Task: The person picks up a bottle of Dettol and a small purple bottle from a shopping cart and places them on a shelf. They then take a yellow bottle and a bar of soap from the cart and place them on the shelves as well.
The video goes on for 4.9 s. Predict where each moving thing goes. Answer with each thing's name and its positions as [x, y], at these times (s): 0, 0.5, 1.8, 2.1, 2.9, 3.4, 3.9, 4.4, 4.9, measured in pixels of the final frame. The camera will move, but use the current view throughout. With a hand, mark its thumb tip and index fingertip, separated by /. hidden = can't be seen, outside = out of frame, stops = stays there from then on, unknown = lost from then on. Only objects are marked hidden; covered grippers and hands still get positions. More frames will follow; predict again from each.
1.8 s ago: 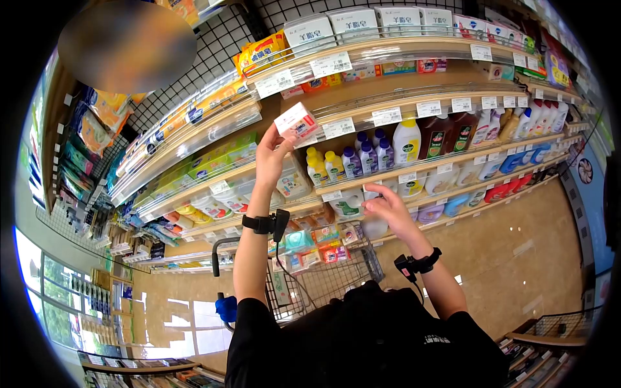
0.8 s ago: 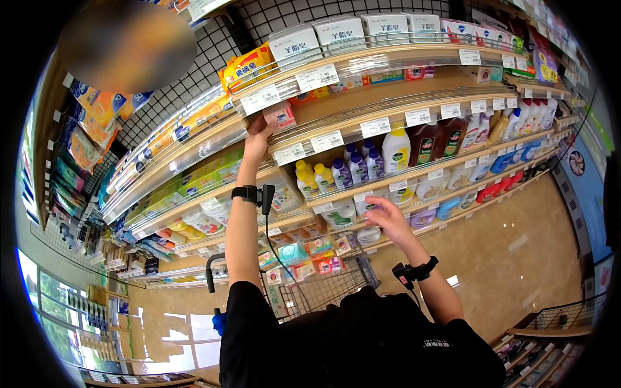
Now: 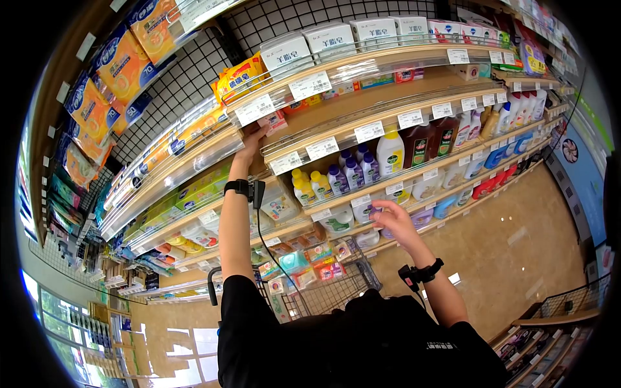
left hand: [267, 125]/[262, 117] [267, 124]/[262, 116] [271, 119]/[264, 107] [271, 118]/[260, 107] [272, 117]/[259, 109] [230, 148]/[232, 143] [207, 232]/[213, 219] [238, 310]/[244, 302] [273, 305]/[274, 307]
right hand: [377, 216]/[374, 205] [378, 220]/[375, 209] [378, 228]/[376, 218] [380, 228]/[378, 217] [381, 228]/[379, 217] [369, 230]/[364, 223] [368, 230]/[362, 228] [368, 240]/[362, 238] [352, 253]/[349, 255]

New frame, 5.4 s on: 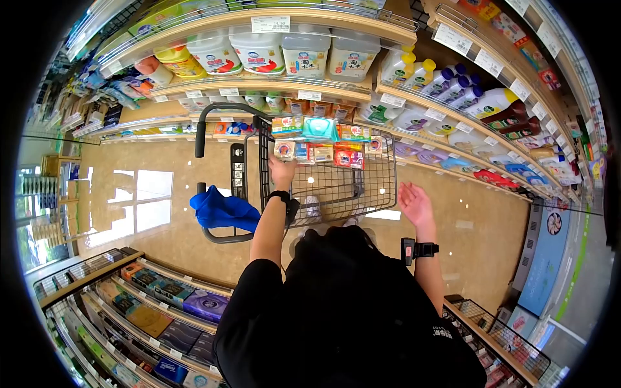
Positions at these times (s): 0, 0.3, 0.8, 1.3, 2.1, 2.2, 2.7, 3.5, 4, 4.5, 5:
cream soap bar with round logo: [284, 149] [284, 149] [297, 156] [354, 167] [456, 223] [466, 230] [491, 236] [534, 200] [548, 178] [564, 164] [578, 144]
left hand: [296, 161]/[270, 154] [296, 159]/[271, 152] [294, 160]/[287, 164] [349, 175]/[341, 160] [452, 235]/[457, 206] [460, 237]/[462, 212] [493, 236]/[485, 230] [539, 199]/[531, 195] [554, 183]/[547, 176] [567, 175]/[566, 158] [580, 158]/[581, 141]
right hand: [414, 185]/[409, 184] [413, 194]/[408, 193] [409, 194]/[404, 192] [399, 185]/[390, 184] [468, 238]/[459, 229] [478, 246]/[470, 236] [500, 251]/[495, 241] [540, 211]/[537, 204] [557, 188]/[554, 178] [571, 178]/[570, 165] [579, 170]/[579, 153]

